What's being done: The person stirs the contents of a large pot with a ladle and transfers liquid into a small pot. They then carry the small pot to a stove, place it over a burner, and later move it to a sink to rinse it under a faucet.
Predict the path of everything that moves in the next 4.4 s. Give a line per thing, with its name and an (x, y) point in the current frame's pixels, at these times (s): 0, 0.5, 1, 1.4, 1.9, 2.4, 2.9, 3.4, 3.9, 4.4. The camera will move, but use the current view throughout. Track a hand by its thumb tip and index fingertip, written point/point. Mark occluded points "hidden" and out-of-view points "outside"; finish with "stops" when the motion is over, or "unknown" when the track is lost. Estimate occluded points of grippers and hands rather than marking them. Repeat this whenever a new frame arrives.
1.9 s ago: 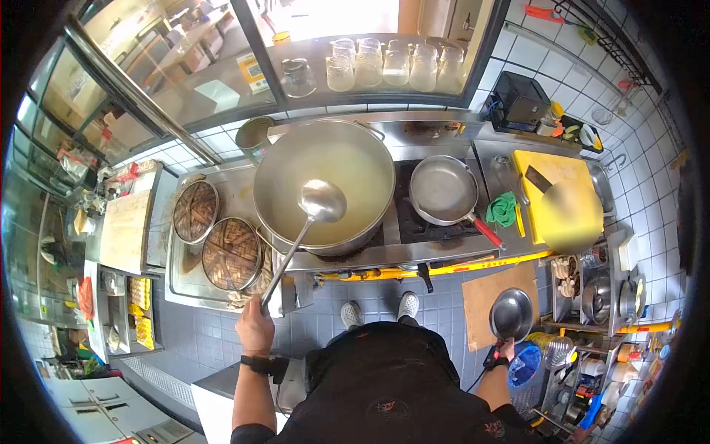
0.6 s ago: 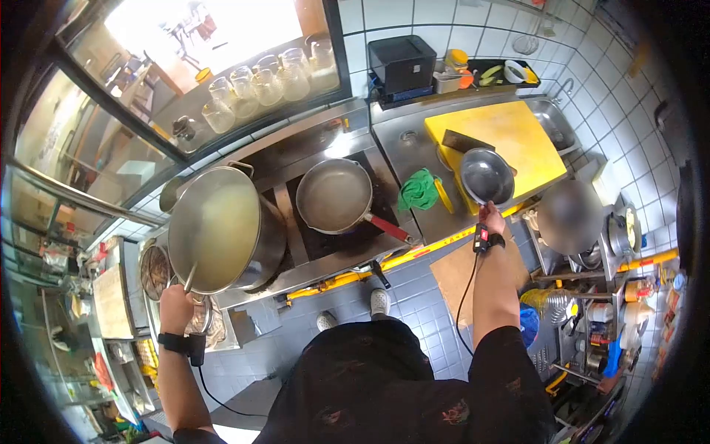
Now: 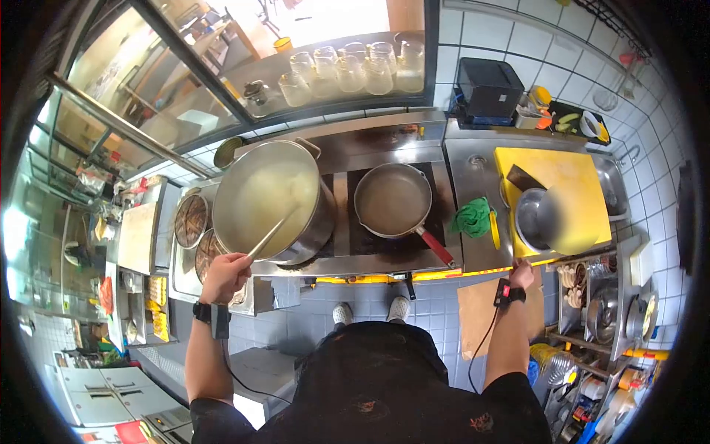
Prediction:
large steel ladle: (276, 228) (253, 235) (225, 236) (223, 230) (236, 250) (239, 249) (238, 246) (239, 239) (229, 231) (229, 232)
yellow-handled ladle: (488, 200) (488, 200) (491, 187) (509, 160) (357, 204) (267, 222) (268, 221) (361, 239) (408, 240) (393, 246)
left hand: (249, 258)/(253, 262) (228, 298)/(233, 297) (221, 315)/(217, 305) (216, 314)/(202, 299) (218, 317)/(210, 305) (212, 309)/(204, 300) (215, 307)/(209, 300) (230, 309)/(225, 306) (229, 301)/(227, 299) (231, 302)/(228, 299)
right hand: (525, 259)/(523, 257) (487, 237)/(494, 225) (499, 216)/(498, 219) (516, 211)/(508, 218) (385, 271)/(387, 262) (293, 263)/(300, 254) (295, 262)/(303, 253) (359, 301)/(361, 294) (386, 311)/(383, 304) (378, 316)/(375, 304)

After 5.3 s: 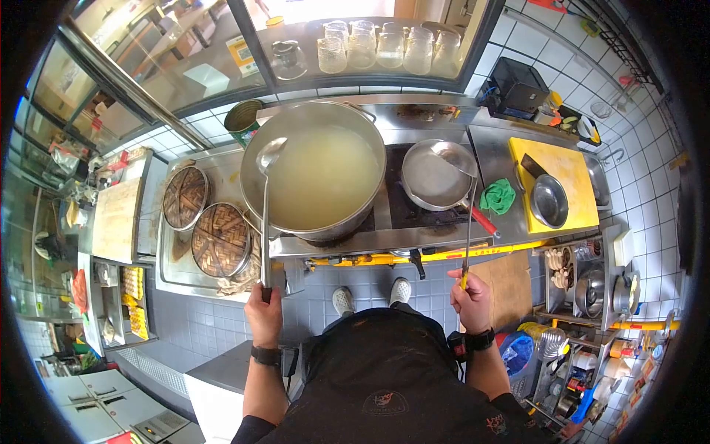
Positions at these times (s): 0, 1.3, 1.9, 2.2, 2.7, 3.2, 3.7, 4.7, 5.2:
large steel ladle: (266, 200) (266, 202) (267, 202) (266, 202) (266, 200) (272, 205) (268, 195) (301, 182) (325, 214)
yellow-handled ladle: (470, 216) (467, 216) (463, 216) (465, 216) (467, 216) (466, 215) (455, 217) (482, 223) (472, 214)
left hand: (276, 288)/(269, 289) (275, 290)/(270, 292) (275, 290)/(269, 291) (275, 290)/(269, 291) (275, 290)/(270, 292) (265, 294)/(258, 285) (259, 280)/(251, 264) (293, 203)/(288, 203) (288, 235)/(285, 232)
right hand: (454, 290)/(450, 276) (450, 290)/(447, 275) (449, 291)/(445, 275) (449, 290)/(446, 275) (451, 290)/(447, 275) (451, 289)/(447, 274) (450, 289)/(446, 274) (469, 292)/(469, 278) (462, 287)/(462, 272)

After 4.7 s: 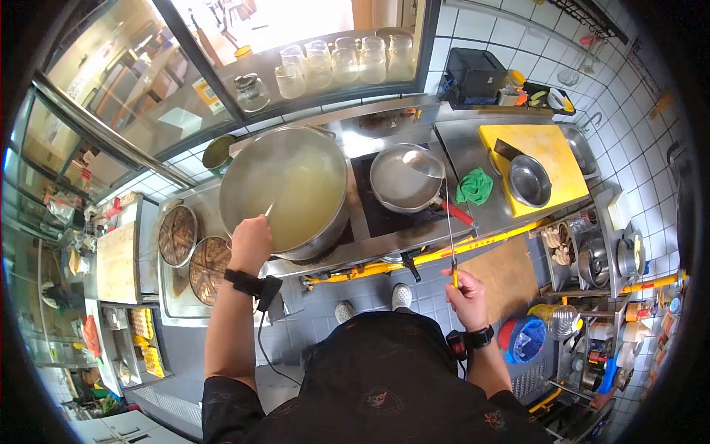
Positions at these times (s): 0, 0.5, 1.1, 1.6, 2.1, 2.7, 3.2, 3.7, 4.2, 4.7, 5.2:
large steel ladle: (271, 208) (290, 234) (242, 204) (294, 204) (239, 235) (286, 192) (248, 241) (271, 194) (259, 243) (255, 193) (270, 242)
yellow-handled ladle: (448, 216) (438, 210) (442, 209) (424, 210) (425, 210) (425, 217) (419, 222) (424, 225) (418, 224) stops
left hand: (266, 228)/(262, 228) (259, 256)/(257, 254) (226, 225)/(223, 227) (269, 227)/(266, 225) (205, 243)/(206, 237) (263, 216)/(261, 217) (212, 251)/(209, 244) (257, 213)/(256, 214) (222, 256)/(220, 247) (247, 211)/(244, 212) (237, 252)/(235, 245)
right hand: (446, 286)/(444, 273) (439, 283)/(436, 269) (440, 279)/(437, 264) (430, 281)/(427, 267) (431, 280)/(428, 265) (431, 288)/(429, 273) (429, 290)/(426, 276) (433, 295)/(430, 280) (429, 291)/(426, 276) stops

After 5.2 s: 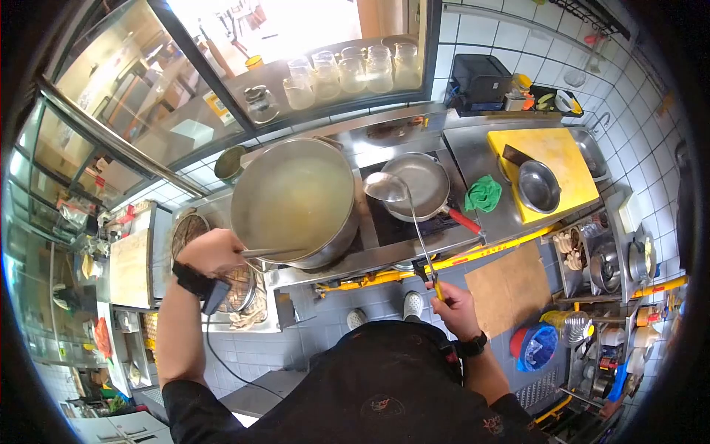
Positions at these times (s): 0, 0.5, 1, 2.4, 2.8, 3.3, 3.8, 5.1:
large steel ladle: (277, 251) (259, 206) (281, 251) (245, 219) (304, 214) (247, 243) (246, 237) (292, 236)
yellow-handled ladle: (419, 233) (422, 233) (418, 234) (422, 233) (425, 236) (420, 232) (419, 236) (388, 220)
left hand: (245, 260)/(244, 254) (247, 221)/(244, 223) (247, 265)/(242, 258) (228, 230)/(225, 231) (274, 236)/(270, 237) (216, 259)/(216, 255) (233, 260)/(229, 262) (264, 296)/(272, 296)
right hand: (432, 300)/(430, 287) (433, 302)/(430, 287) (430, 303)/(427, 288) (432, 301)/(428, 288) (434, 304)/(431, 289) (432, 303)/(428, 286) (431, 304)/(427, 290) (416, 279)/(415, 265)

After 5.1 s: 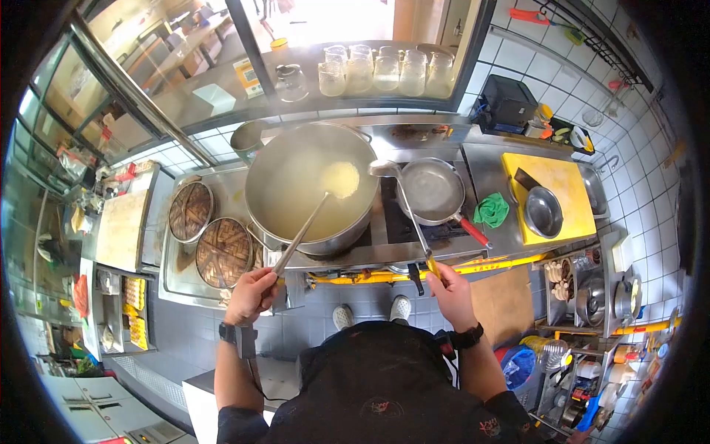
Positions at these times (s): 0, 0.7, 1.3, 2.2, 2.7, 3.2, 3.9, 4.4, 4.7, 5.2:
large steel ladle: (313, 216) (306, 213) (306, 213) (304, 210) (306, 213) (305, 213) (302, 213) (267, 204) (275, 211) (310, 222)
yellow-handled ladle: (412, 216) (376, 206) (382, 207) (372, 204) (363, 214) (363, 217) (383, 213) (396, 216) (406, 219) (404, 217)
left hand: (274, 274)/(281, 276) (277, 290)/(278, 280) (281, 293)/(277, 281) (284, 294)/(280, 283) (283, 294)/(277, 281) (282, 294)/(276, 280) (277, 292)/(271, 278) (249, 245)/(249, 237) (263, 237)/(261, 238) (285, 244)/(289, 245)
right hand: (430, 278)/(430, 264) (403, 253)/(407, 238) (406, 254)/(412, 238) (397, 252)/(402, 236) (394, 256)/(398, 240) (394, 257)/(397, 241) (410, 262)/(416, 245) (422, 271)/(428, 252) (430, 276)/(437, 258) (429, 271)/(434, 253)

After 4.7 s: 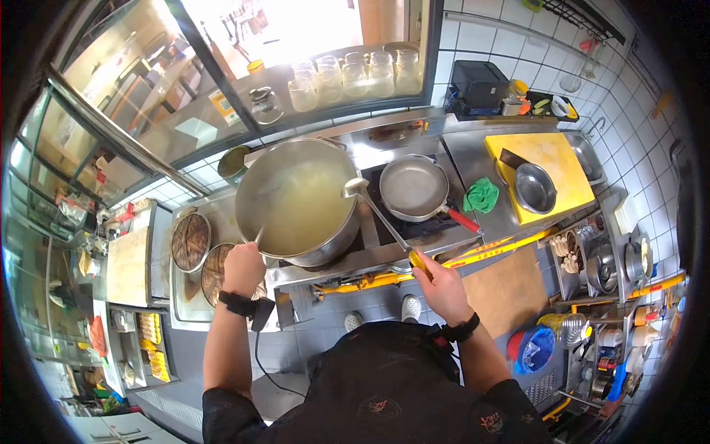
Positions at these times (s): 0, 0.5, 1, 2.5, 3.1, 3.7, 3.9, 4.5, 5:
large steel ladle: (262, 231) (295, 236) (295, 225) (285, 242) (276, 238) stops
yellow-handled ladle: (385, 220) (382, 217) (377, 209) (357, 206) (414, 199) (498, 191) (489, 191) (499, 184) (494, 167)
left hand: (254, 257)/(253, 257) (274, 260)/(279, 261) (268, 291)/(273, 283) (266, 320)/(259, 304) (272, 320)/(265, 309) (278, 319)/(266, 308) (285, 320)/(271, 308) stops
right hand: (417, 272)/(422, 253) (415, 267)/(419, 248) (409, 255)/(412, 237) (391, 248)/(394, 231) (440, 251)/(441, 236) (502, 225)/(507, 223) (500, 223)/(500, 222) (502, 219)/(507, 213) (496, 199)/(504, 191)

